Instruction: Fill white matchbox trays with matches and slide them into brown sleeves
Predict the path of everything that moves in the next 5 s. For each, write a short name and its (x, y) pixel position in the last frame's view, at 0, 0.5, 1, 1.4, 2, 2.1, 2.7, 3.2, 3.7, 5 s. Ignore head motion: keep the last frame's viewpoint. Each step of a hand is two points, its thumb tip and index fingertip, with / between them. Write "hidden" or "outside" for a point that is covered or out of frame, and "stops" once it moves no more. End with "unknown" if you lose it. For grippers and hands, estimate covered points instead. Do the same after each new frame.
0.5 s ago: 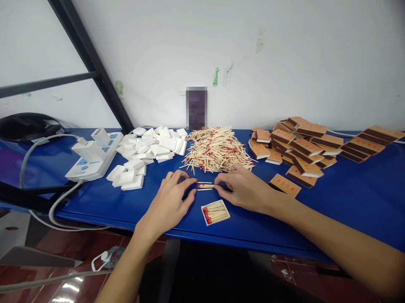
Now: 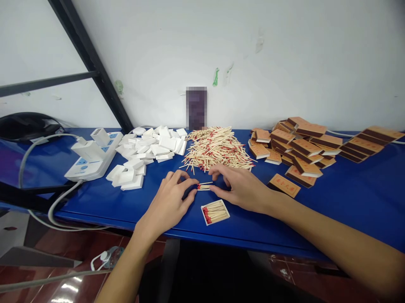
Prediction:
small bunch of red-tipped matches: (205, 186) (207, 186) (212, 185) (215, 189) (215, 186) (214, 193) (212, 199) (213, 201) hidden hidden
white matchbox tray with matches: (215, 212) (215, 212) (215, 210) (214, 208) (212, 203) (213, 203) (212, 204) (213, 205) (213, 204) (212, 201)
left hand: (195, 189)/(200, 184) (203, 197)/(205, 192) (211, 220)/(205, 205) (211, 216)/(203, 205) (209, 212)/(201, 201) (210, 213)/(202, 201) (209, 214)/(202, 199) (208, 214)/(213, 202) (210, 214)/(211, 205) (206, 210)/(206, 193)
right hand: (212, 187)/(208, 176) (212, 186)/(208, 190) (218, 185)/(211, 189) (224, 189)/(217, 192) (222, 188)/(216, 190) (220, 193)/(215, 196) (217, 199)/(215, 204) (225, 196)/(228, 197) (214, 192)/(215, 193) (222, 199)/(225, 201)

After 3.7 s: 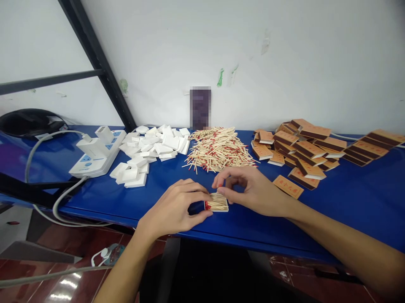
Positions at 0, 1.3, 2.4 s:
left hand: (212, 213)/(214, 204) (209, 209)/(208, 192) (211, 210)/(209, 206)
right hand: (217, 192)/(218, 192) (225, 198)/(227, 201) (217, 194)/(218, 196)

